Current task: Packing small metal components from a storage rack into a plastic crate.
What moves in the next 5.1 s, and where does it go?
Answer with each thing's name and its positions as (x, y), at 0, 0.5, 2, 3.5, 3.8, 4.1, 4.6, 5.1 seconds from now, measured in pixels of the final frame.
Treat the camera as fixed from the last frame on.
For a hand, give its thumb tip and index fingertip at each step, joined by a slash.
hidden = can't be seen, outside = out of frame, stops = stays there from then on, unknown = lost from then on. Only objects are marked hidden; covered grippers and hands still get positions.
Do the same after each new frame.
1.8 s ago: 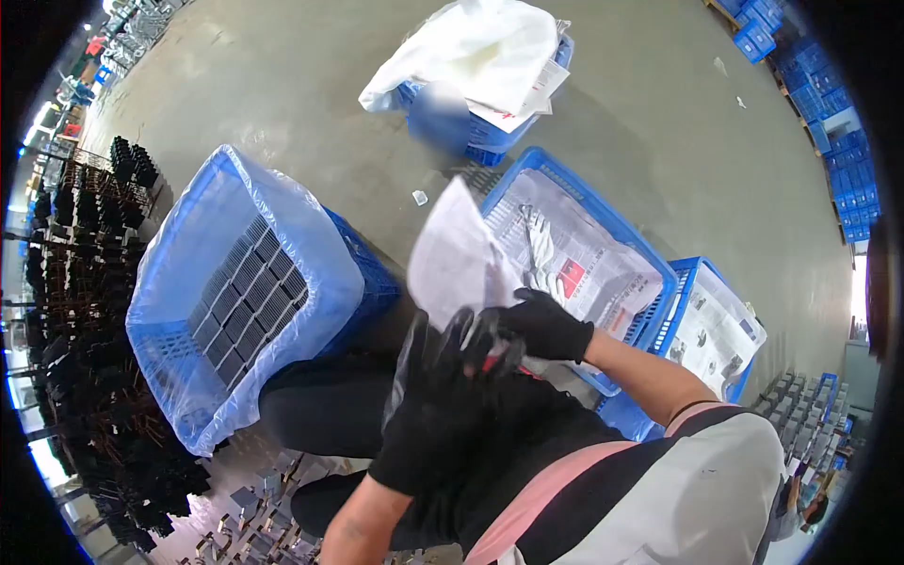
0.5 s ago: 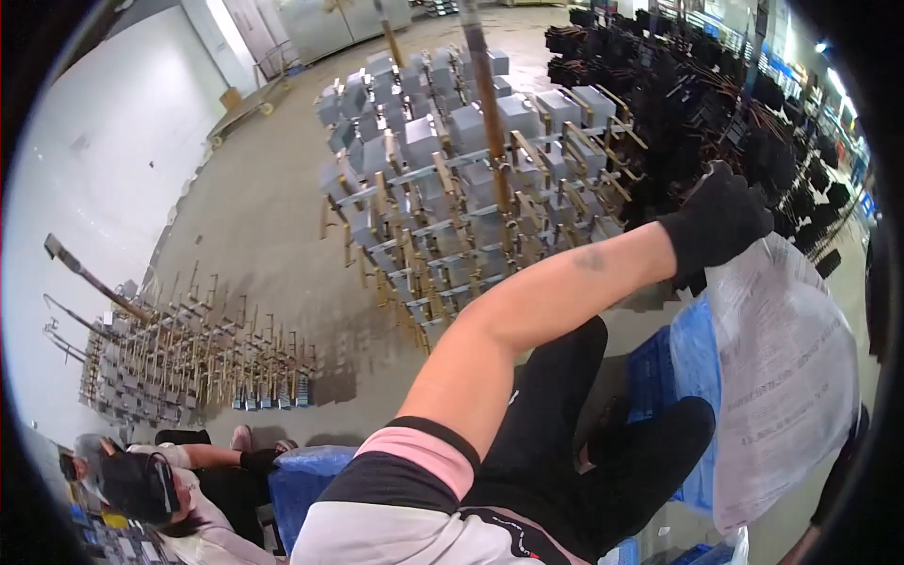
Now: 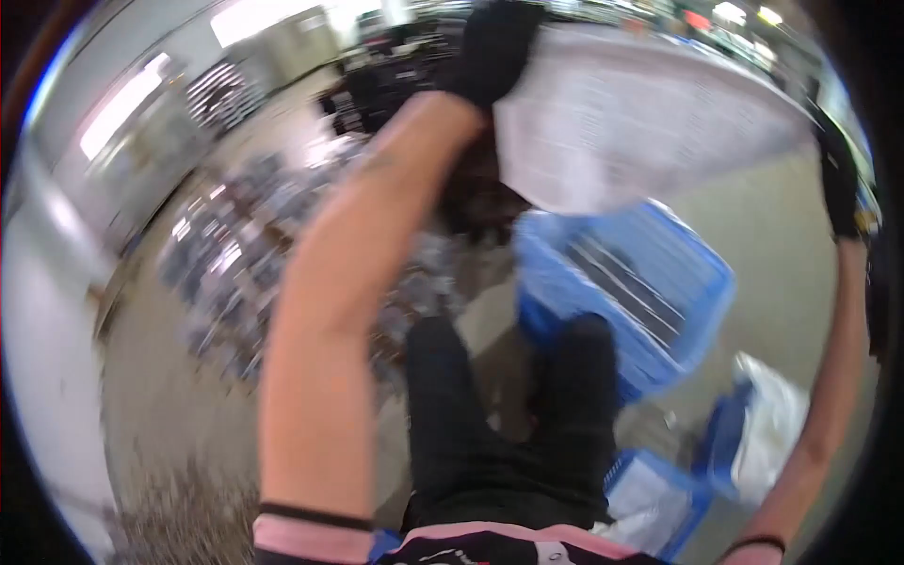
newspaper sheet: (621, 120) (658, 252) (649, 306) (622, 305) (621, 312) (620, 307) (624, 307) (631, 308)
left hand: (553, 44)/(559, 31) (569, 118)/(576, 91) (624, 312)/(646, 289) (601, 280)/(622, 245) (596, 280)/(622, 246) (582, 284)/(619, 266) (552, 296)/(601, 276) (552, 297)/(601, 277)
right hand: (828, 150)/(826, 127) (818, 264)/(816, 245) (718, 302)/(723, 304) (647, 329)/(673, 302) (658, 324)/(680, 298) (658, 324)/(678, 298) (662, 327)/(682, 297) (660, 385)/(652, 353)

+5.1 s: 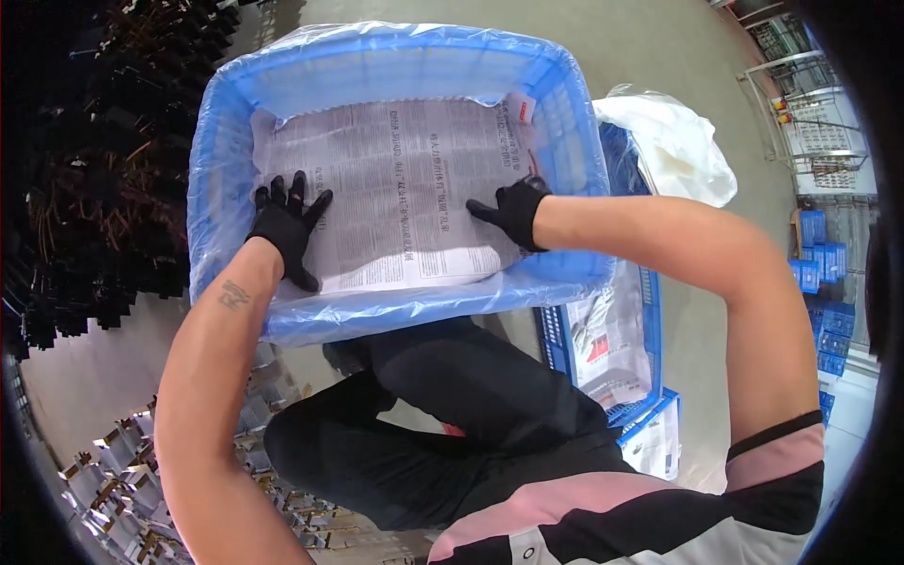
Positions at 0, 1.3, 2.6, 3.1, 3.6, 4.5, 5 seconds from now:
newspaper sheet: (400, 191) (389, 189) (413, 177) (402, 141) (394, 161) (369, 237) (369, 237)
silver finned heat sink: hidden hidden hidden (308, 459) (308, 459) (298, 442) (301, 419)
left hand: (309, 288)/(326, 193) (295, 290)/(324, 216) (335, 224)/(334, 156) (355, 523)/(344, 526) (325, 459)/(316, 462) (285, 421)/(273, 429) (307, 431)/(290, 425)
right hand: (522, 237)/(474, 206) (480, 268)/(434, 260) (491, 257)/(446, 247) (488, 154)/(449, 124) (308, 375)/(272, 358) (315, 434)/(292, 425) (313, 416)/(289, 404)

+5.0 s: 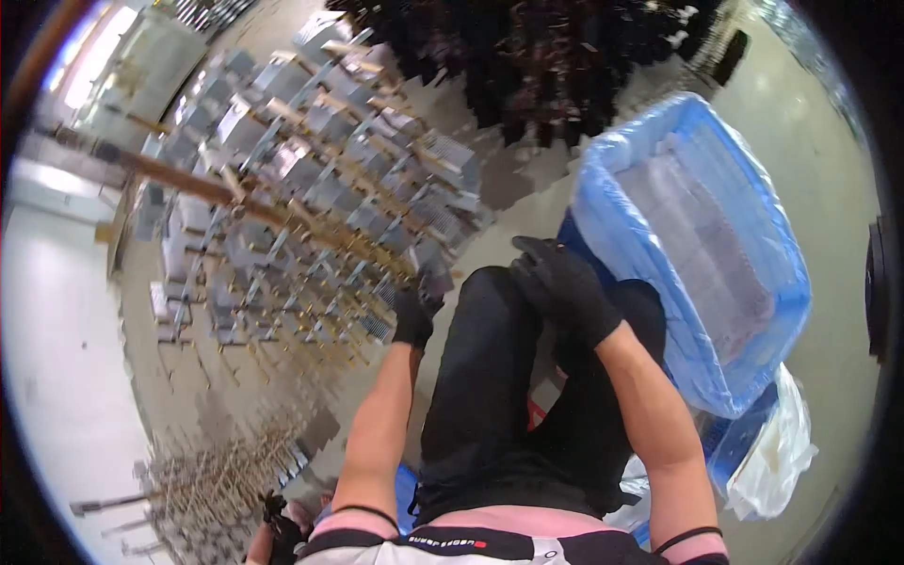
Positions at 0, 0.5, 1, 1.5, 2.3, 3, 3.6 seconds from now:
silver finned heat sink: (435, 275) (556, 202) (682, 167) (668, 147) hidden hidden hidden
silver finned heat sink: hidden hidden hidden hidden (397, 267) (427, 153) hidden
left hand: (431, 285)/(428, 267) (569, 301)/(540, 265) (593, 316)/(591, 278) (590, 314)/(590, 276) (417, 287)/(410, 291) (454, 148)/(430, 161) (458, 147)/(435, 145)
right hand: (520, 270)/(518, 245) (546, 263)/(602, 178) (683, 190)/(690, 152) (673, 168)/(666, 141) (648, 124)/(646, 92) (436, 178)/(426, 157) (460, 191)/(443, 162)

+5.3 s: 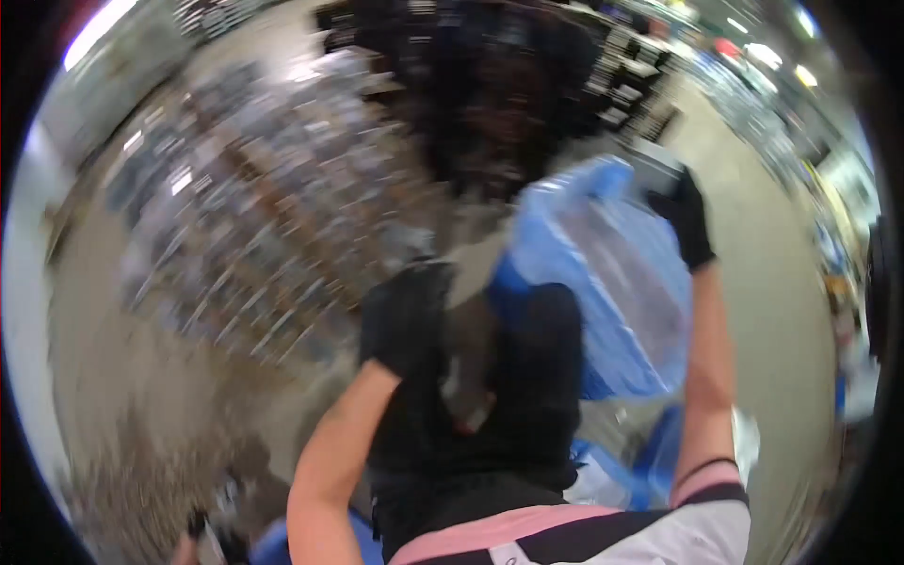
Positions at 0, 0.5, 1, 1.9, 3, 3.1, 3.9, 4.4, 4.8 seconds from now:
silver finned heat sink: (653, 167) (611, 217) (609, 214) hidden (596, 218) stops
silver finned heat sink: (330, 334) (330, 334) (330, 334) (330, 334) (343, 354) (349, 349) (501, 224) (607, 219) (596, 219)
left hand: (453, 294)/(453, 271) (506, 292)/(503, 282) (506, 297)/(505, 283) (344, 382)/(346, 393) (342, 359)/(335, 349) (360, 370)/(354, 357) (500, 307)/(471, 267) (497, 302)/(489, 278) (500, 298)/(493, 286)
right hand: (655, 192)/(665, 169) (612, 238)/(618, 213) (604, 239)/(609, 206) (523, 229)/(518, 212) (476, 276)/(468, 257) (480, 275)/(473, 257) (521, 257)/(548, 192) (602, 241)/(611, 212) (591, 236)/(595, 213)

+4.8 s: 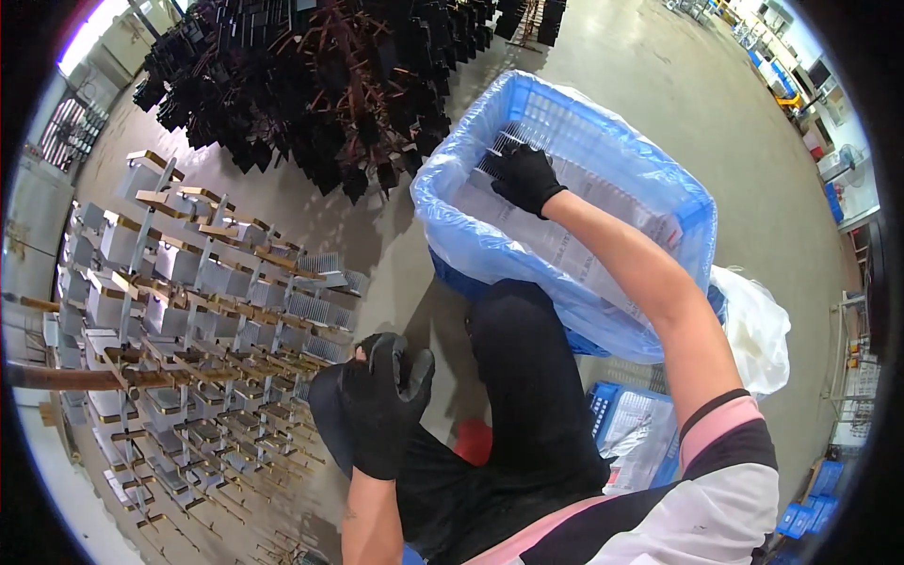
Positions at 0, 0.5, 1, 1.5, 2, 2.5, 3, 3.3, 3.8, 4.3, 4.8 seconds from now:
silver finned heat sink: (315, 394) (315, 394) (315, 394) (315, 394) (316, 390) (315, 390) (311, 389) (317, 391) (291, 420) (470, 183) (483, 186)
left hand: (418, 356)/(403, 349) (417, 370)/(392, 365) (310, 439)/(300, 431) (337, 413)/(346, 422) (334, 393)/(330, 399) (329, 401)/(321, 397) (337, 402)/(325, 395) (340, 404)/(326, 395) (313, 439)/(303, 444) (428, 370)/(372, 354) (423, 357)/(386, 335)
right hand: (499, 183)/(490, 154) (493, 181)/(488, 142) (350, 331)/(330, 323) (375, 336)/(353, 313) (377, 331)/(356, 312) (370, 341)/(347, 321) (372, 341)/(348, 321) (373, 336)/(349, 315) (355, 372)/(324, 328) (497, 234)/(519, 140) (486, 209)/(486, 171)

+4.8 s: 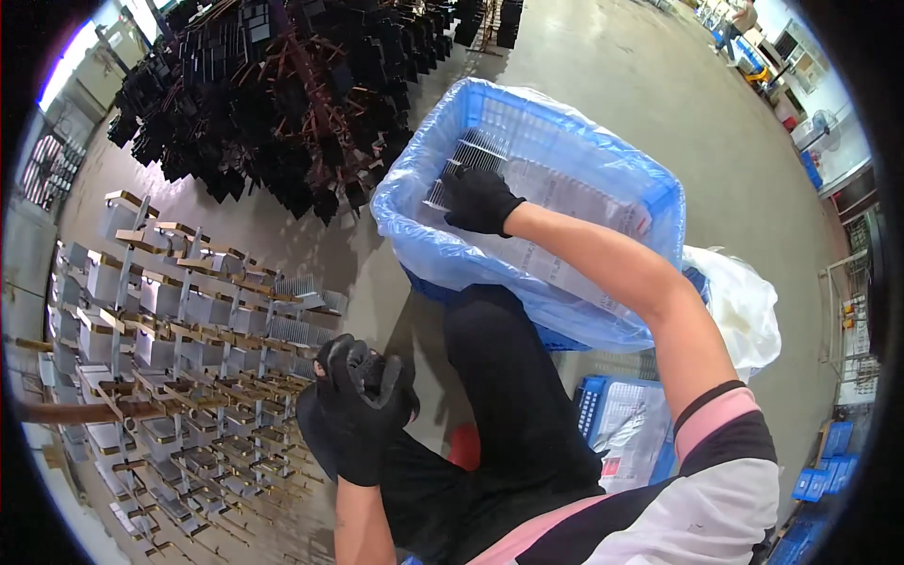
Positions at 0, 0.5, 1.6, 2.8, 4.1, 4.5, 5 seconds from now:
silver finned heat sink: (444, 196) (438, 197) (445, 199) (378, 247) (378, 247) hidden hidden
silver finned heat sink: hidden hidden hidden (315, 337) (337, 317) (324, 310) (401, 195)
left hand: (394, 368)/(356, 350) (392, 364)/(358, 350) (390, 367)/(365, 359) (311, 340)/(303, 340) (329, 319)/(303, 343) (336, 325)/(315, 335) (397, 326)/(347, 305)
right hand: (447, 218)/(444, 181) (448, 220)/(430, 190) (459, 224)/(442, 186) (359, 361)/(338, 338) (379, 345)/(355, 327) (362, 334)/(349, 292) (435, 244)/(439, 155)

